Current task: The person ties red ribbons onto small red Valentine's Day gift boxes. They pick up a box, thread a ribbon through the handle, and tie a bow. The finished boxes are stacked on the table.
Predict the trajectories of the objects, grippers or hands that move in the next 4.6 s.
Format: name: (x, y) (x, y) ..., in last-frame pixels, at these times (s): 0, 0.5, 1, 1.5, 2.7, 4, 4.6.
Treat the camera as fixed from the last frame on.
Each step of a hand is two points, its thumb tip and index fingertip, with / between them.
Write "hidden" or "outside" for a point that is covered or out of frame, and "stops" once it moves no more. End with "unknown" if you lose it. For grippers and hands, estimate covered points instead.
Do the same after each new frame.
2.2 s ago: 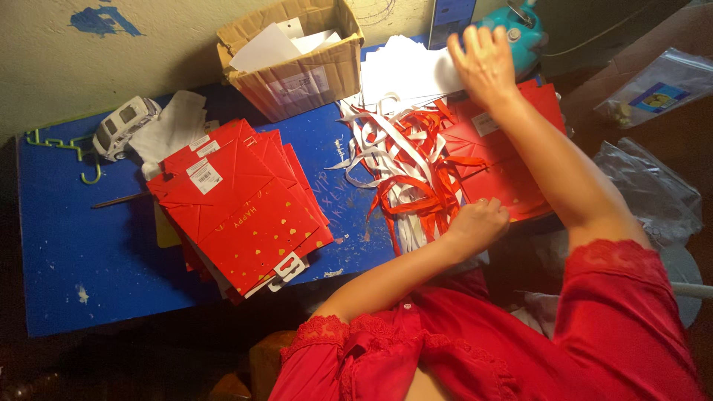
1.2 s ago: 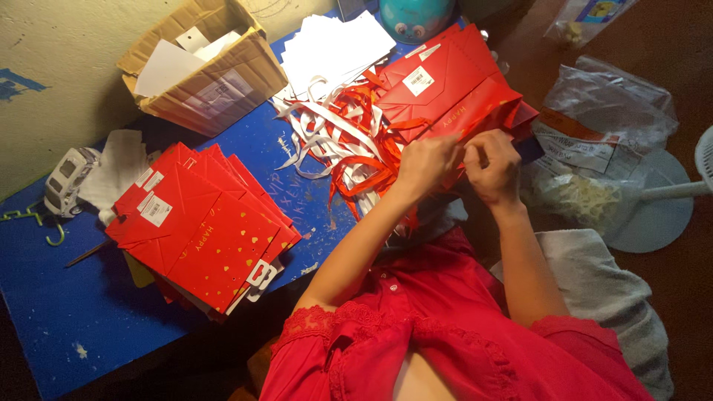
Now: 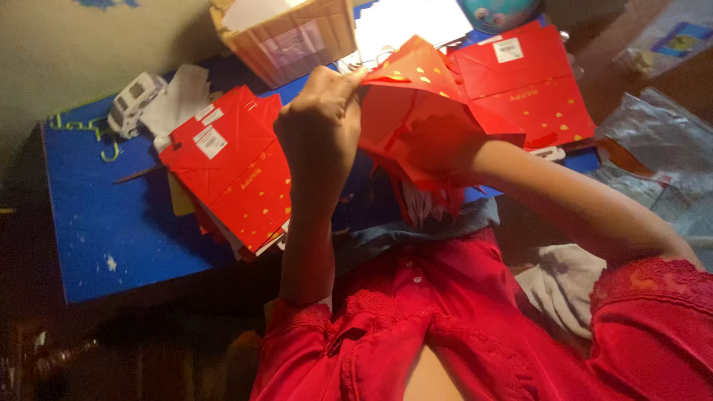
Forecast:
red gift bag with gold hearts: (429, 117) (399, 140) (398, 141) (400, 139) (393, 175) (382, 161) (376, 158)
white cardboard insert: hidden hidden hidden (600, 60) (436, 76) stops
red ribbon handle: hidden hidden hidden hidden hidden (398, 215) (381, 207)
red ribbon handle: hidden (407, 129) (355, 112) (358, 109) (415, 224) hidden hidden
left hand: (354, 89)/(363, 66) (385, 142)/(383, 134) (325, 128)/(329, 115) (328, 130)/(332, 109) (351, 155)/(304, 123) (398, 200)/(393, 184) (374, 204)/(368, 206)
right hand: (417, 155)/(413, 146) (388, 146)/(384, 141) (411, 169)/(406, 166) (625, 83)/(631, 77) (415, 132)/(418, 97) (453, 177)/(447, 160) (436, 194)/(448, 153)

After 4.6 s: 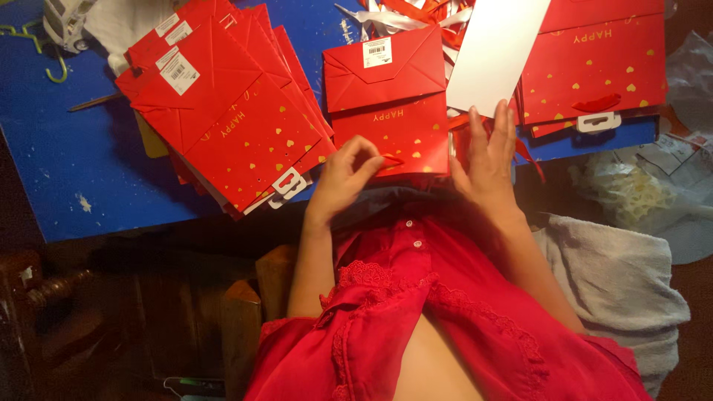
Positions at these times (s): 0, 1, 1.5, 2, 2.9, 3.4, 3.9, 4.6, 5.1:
red gift bag with gold hearts: (388, 102) (385, 83) (388, 85) (390, 89) (395, 86) stops
red ribbon handle: (389, 163) (412, 150) (413, 146) (409, 155) (415, 142) (393, 132) (437, 126) (440, 122) (427, 123)
left hand: (381, 159)/(373, 160) (419, 151)/(415, 144) (412, 153)/(417, 148) (418, 162)/(423, 143) (438, 140)/(438, 135) (414, 130)/(417, 123) (450, 131)/(440, 119) (436, 117)/(435, 117) (442, 122)/(434, 120)
right hand: (452, 150)/(476, 103) (446, 147)/(444, 131) (424, 153)/(425, 143) (421, 156)/(418, 145) (459, 124)/(464, 104) (450, 128)/(448, 109) (458, 130)/(452, 121) (457, 128)/(453, 120) (460, 127)/(459, 112)

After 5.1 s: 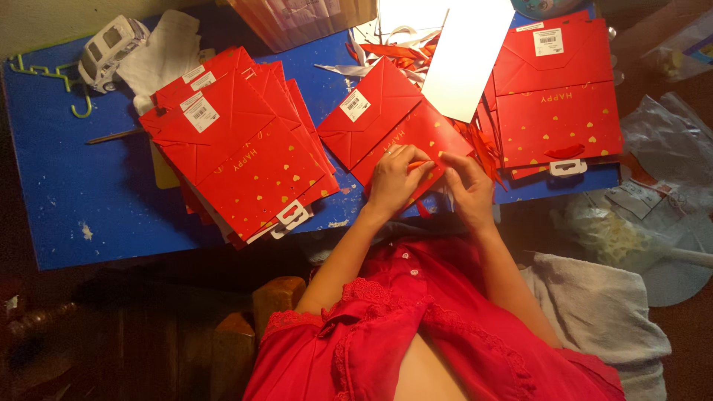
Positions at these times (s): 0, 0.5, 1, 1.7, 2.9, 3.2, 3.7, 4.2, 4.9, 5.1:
red ribbon handle: (419, 165) (410, 160) (410, 164) (411, 170) (413, 168) (413, 169) (388, 152) stops
left hand: (432, 165)/(425, 162) (425, 162)/(422, 153) (429, 165)/(427, 158) (430, 168)/(425, 165) (430, 166)/(429, 157) (432, 168)/(432, 157) (401, 167)/(392, 142) (416, 188)/(407, 174) (407, 179)/(405, 170) (409, 181)/(408, 172)
right hand: (448, 169)/(447, 156) (438, 172)/(439, 160) (437, 170)/(437, 161) (443, 170)/(441, 159) (444, 170)/(438, 165) (446, 167)/(439, 164) (446, 169)/(438, 163) (429, 174)/(429, 158) (414, 182)/(415, 174) (415, 180)/(420, 177)

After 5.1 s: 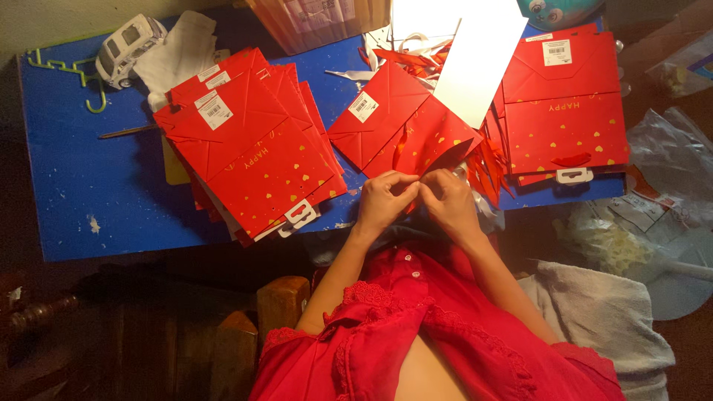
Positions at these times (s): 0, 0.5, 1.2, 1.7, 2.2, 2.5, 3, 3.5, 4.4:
red ribbon handle: (401, 153) (429, 183) (421, 182) (438, 177) (425, 183) (439, 174) (420, 182) (443, 175) (417, 180)
right hand: (422, 185)/(426, 182) (458, 191)/(461, 189) (429, 187)/(429, 179) (461, 177)/(463, 164) (432, 183)/(434, 178) (462, 174)/(462, 168) (423, 186)/(425, 180) (464, 173)/(469, 167) (421, 178)/(423, 173)

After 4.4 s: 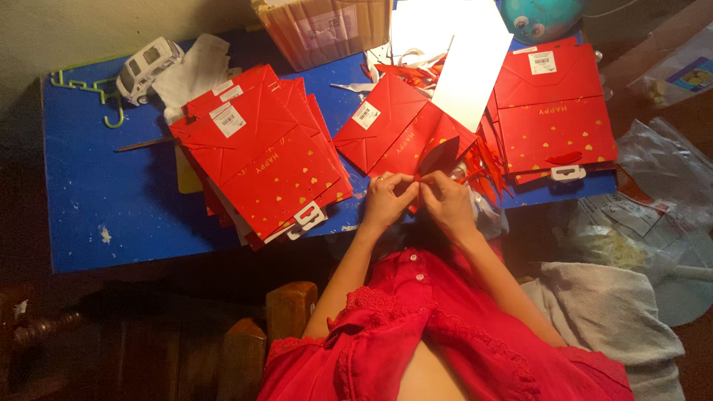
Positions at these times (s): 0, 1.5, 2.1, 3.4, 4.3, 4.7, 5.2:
red ribbon handle: (420, 182) (421, 184) (427, 184) (414, 191) (417, 186) (424, 184) (438, 186)

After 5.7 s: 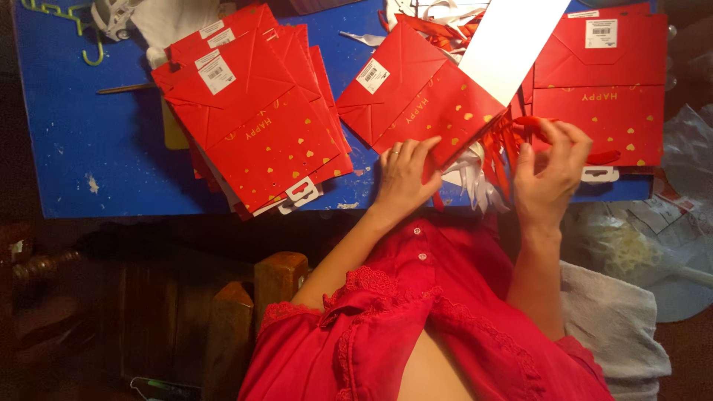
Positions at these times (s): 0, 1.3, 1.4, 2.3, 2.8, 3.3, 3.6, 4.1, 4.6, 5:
red gift bag with gold hearts: (418, 100) (424, 138) (424, 137) (410, 137) (410, 139) stops
red ribbon handle: hidden (467, 152) (468, 152) (457, 148) (454, 142) (443, 162) (438, 162) (437, 159) (435, 156) (444, 153)
left hand: (438, 172)/(435, 136) (457, 159)/(455, 154) (459, 159)/(451, 154) (456, 150)/(452, 146) (450, 145)/(448, 142) (446, 150)/(442, 155) (434, 151)/(434, 156) (434, 147)/(433, 154) (428, 150)/(428, 157) (447, 161)/(443, 148)
right hand: (526, 149)/(543, 125) (477, 166)/(484, 154) (475, 167)/(479, 156) (467, 142)/(460, 141) (463, 142)/(458, 131) (460, 153)/(454, 157) (449, 149)/(449, 156) (453, 151)/(445, 150) (459, 147)/(451, 151) (467, 148)/(466, 150)

